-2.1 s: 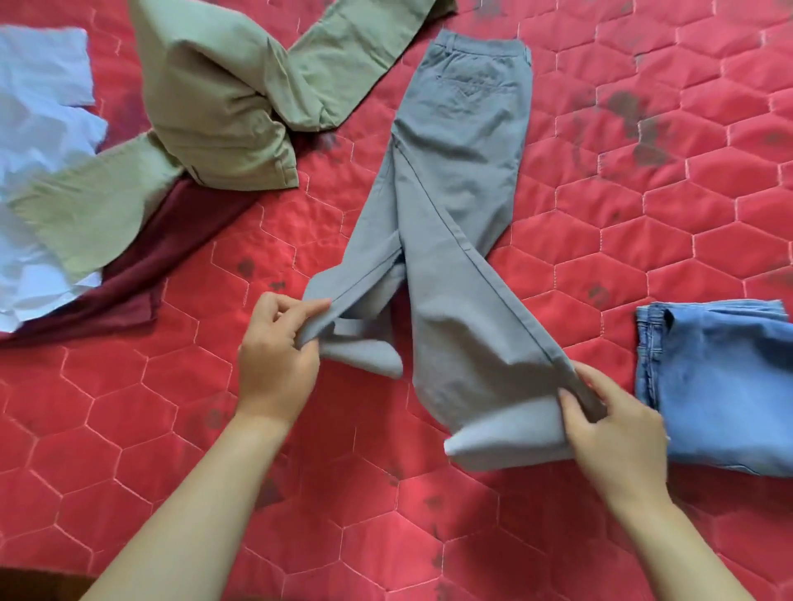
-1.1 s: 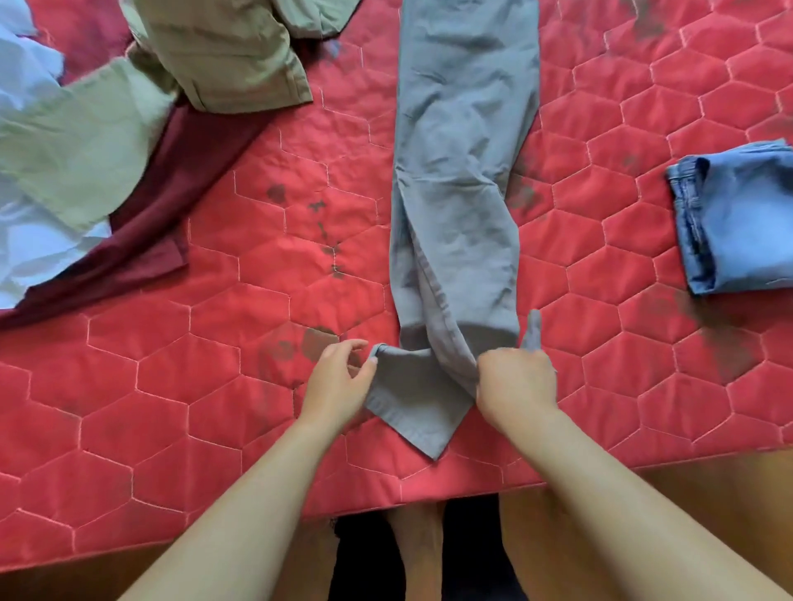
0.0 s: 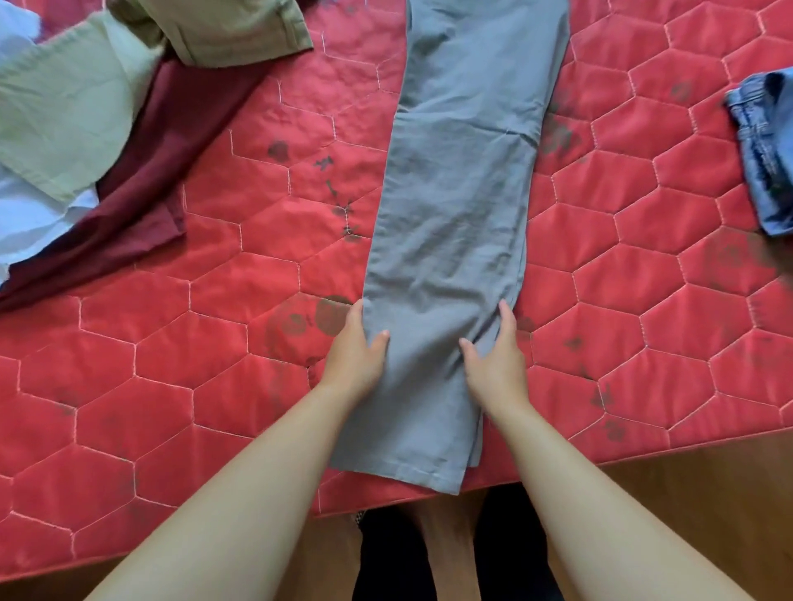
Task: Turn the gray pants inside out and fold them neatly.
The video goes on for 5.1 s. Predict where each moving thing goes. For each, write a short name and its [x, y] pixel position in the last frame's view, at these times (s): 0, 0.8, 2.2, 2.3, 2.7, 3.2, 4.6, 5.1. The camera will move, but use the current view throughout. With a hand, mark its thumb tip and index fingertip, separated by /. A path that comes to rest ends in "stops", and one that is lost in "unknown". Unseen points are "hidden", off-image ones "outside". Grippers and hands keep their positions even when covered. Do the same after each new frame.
gray pants: [465, 161] [482, 138] [494, 150] [496, 157] [505, 163] [504, 164] [530, 112] [527, 219]
left hand: [383, 329]/[368, 296] [438, 134]/[413, 108] [445, 266]/[416, 250] [441, 284]/[413, 267] [424, 333]/[423, 343] [465, 391]/[437, 335] [487, 263]/[472, 261] [484, 299]/[455, 286]
right hand: [463, 338]/[501, 298] [546, 128]/[564, 109] [548, 298]/[560, 281] [567, 312]/[587, 291] [533, 359]/[555, 350] [553, 412]/[591, 376] [584, 255]/[592, 218] [589, 274]/[601, 249]

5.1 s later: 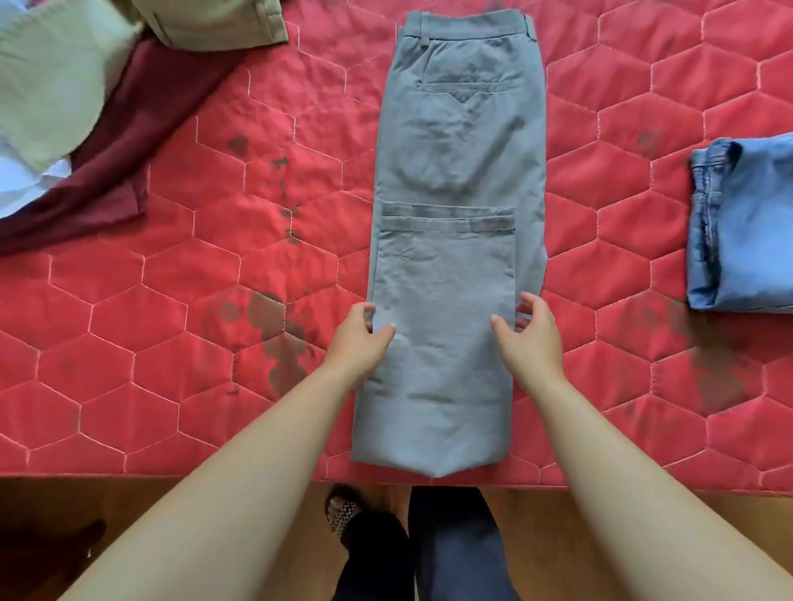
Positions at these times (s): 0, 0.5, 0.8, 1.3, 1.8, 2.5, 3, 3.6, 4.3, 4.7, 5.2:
gray pants: [449, 254] [456, 224] [457, 200] [455, 193] [457, 197] [465, 201] [473, 216] [469, 220] [468, 214] [470, 217] [479, 220]
left hand: [392, 323]/[375, 303] [401, 172]/[391, 135] [411, 119]/[378, 82] [399, 259]/[369, 207] [384, 332]/[366, 304] [400, 372]/[380, 327] [380, 363]/[372, 330] [403, 337]/[390, 317] [438, 246]/[442, 208] [422, 375]/[429, 351] [433, 406]/[439, 365]
right hand: [492, 317]/[516, 294] [510, 190]/[523, 151] [507, 83]/[523, 61] [482, 299]/[514, 277] [467, 360]/[476, 362] [495, 374]/[508, 368] [548, 382]/[552, 385] [545, 327]/[564, 327] [476, 261]/[476, 233] [491, 390]/[492, 358] [529, 382]/[512, 370]

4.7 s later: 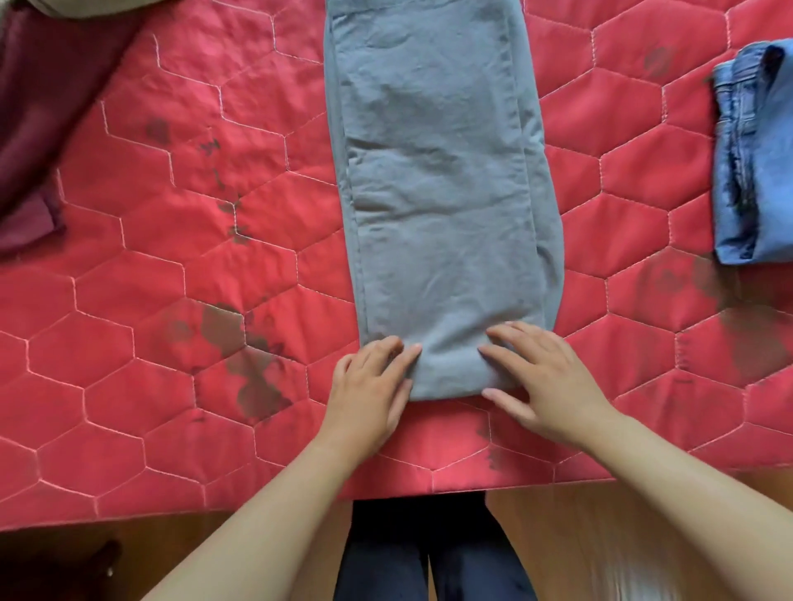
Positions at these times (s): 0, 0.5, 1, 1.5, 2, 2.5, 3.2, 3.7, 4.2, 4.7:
gray pants: [444, 186] [446, 190] [461, 166] [447, 189] [449, 187] [442, 186] [440, 179] [431, 189] [455, 222] [736, 176]
left hand: [407, 382]/[413, 350] [419, 424]/[423, 372] [351, 19]/[344, 25] [404, 140]/[396, 83] [415, 127]/[403, 74] [470, 90]/[453, 31] [452, 99]/[433, 44] [378, 110]/[337, 62] [418, 150]/[361, 96] outside
right hand: [489, 389]/[487, 351] [531, 385]/[509, 372] outside [516, 85]/[538, 58] [555, 21]/[554, 42] [564, 144]/[588, 126] [502, 52]/[497, 11] [498, 96]/[522, 34] [525, 142]/[563, 85] outside

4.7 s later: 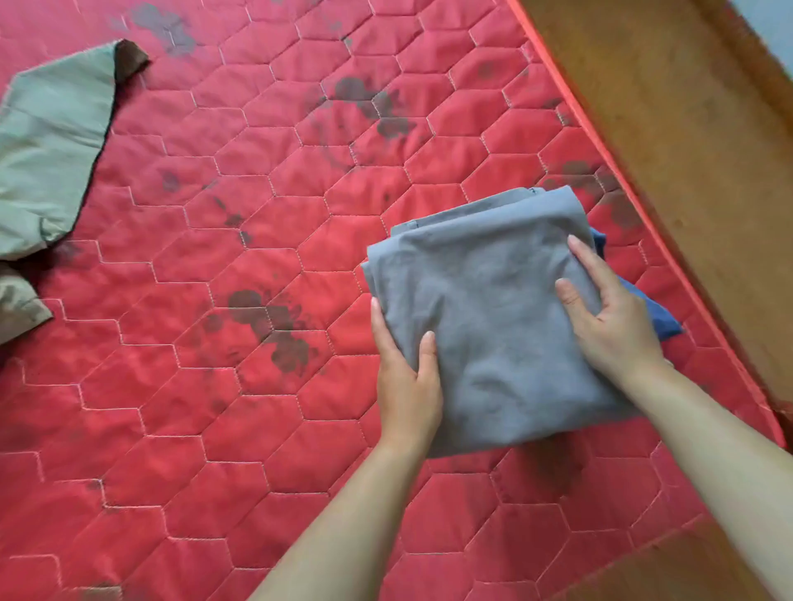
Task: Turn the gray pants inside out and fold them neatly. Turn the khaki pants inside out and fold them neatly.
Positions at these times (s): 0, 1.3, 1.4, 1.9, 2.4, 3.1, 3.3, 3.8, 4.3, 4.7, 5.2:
gray pants: [502, 322] [549, 291] stops
khaki pants: [43, 186] [43, 186] [43, 186] [43, 186] outside [174, 321] [128, 329] [161, 310] [176, 300] [113, 360] hidden
left hand: [430, 336]/[379, 297] [402, 327]/[380, 291] [319, 353]/[298, 315] outside outside [53, 441]/[42, 389] [143, 426]/[133, 384] [207, 449]/[201, 413] [223, 480]/[215, 436] [47, 577]/[79, 536] unknown
right hand: [556, 281]/[569, 236] [425, 330]/[431, 300] [348, 362]/[356, 329] outside outside [266, 373]/[293, 368] [260, 403]/[290, 362] [319, 410]/[331, 360] [358, 425]/[356, 387] [347, 466]/[328, 450] unknown

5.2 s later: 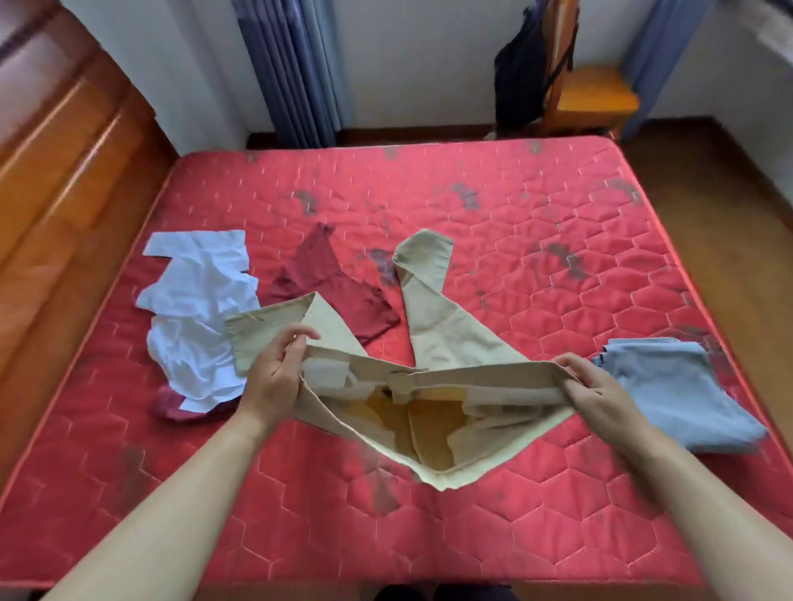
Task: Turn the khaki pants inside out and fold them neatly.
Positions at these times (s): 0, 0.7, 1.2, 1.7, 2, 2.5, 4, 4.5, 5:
khaki pants: [428, 378] [416, 356] [415, 351] [457, 97] [453, 243] [435, 380] [297, 67] [422, 299] [457, 271]
left hand: [308, 337]/[323, 343] [335, 365]/[328, 316] [326, 303]/[333, 290] outside [240, 87]/[245, 101] [309, 249]/[309, 254] unknown
right hand: [559, 381]/[542, 381] [527, 287]/[526, 286] [530, 297]/[528, 300] outside [750, 30]/[718, 55] [560, 249]/[562, 253] outside [532, 77]/[539, 24] [522, 111]/[546, 91]

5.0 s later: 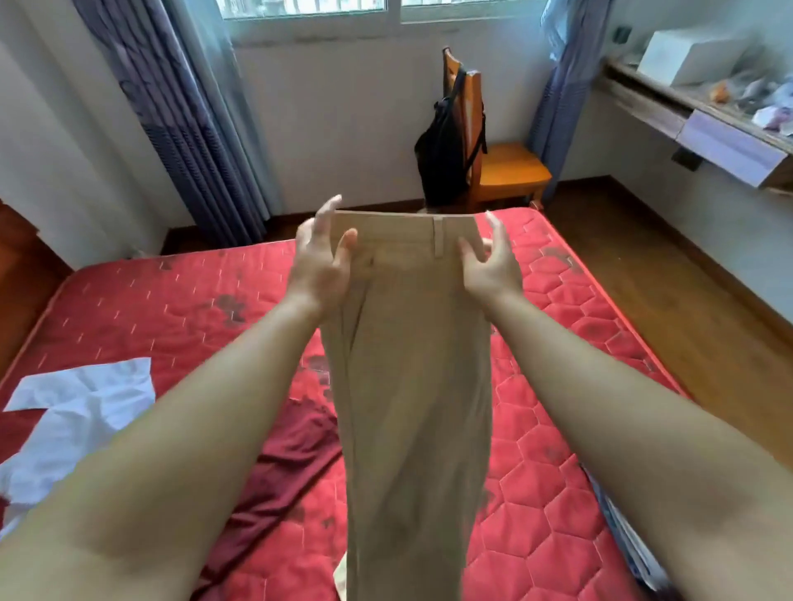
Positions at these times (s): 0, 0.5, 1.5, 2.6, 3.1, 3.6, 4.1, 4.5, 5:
khaki pants: [411, 434] [392, 459] [383, 482] [392, 506] [418, 575] [416, 573] outside [418, 537] [409, 471]
left hand: [354, 236]/[348, 206] [370, 500]/[363, 477] [349, 537]/[346, 535] [356, 587]/[351, 541] outside outside outside [375, 588]/[375, 570] outside/[382, 577]
right hand: [457, 238]/[480, 211] [432, 495]/[434, 481] [418, 547]/[416, 542] outside outside outside outside [488, 579]/[487, 573] [452, 572]/[455, 553]

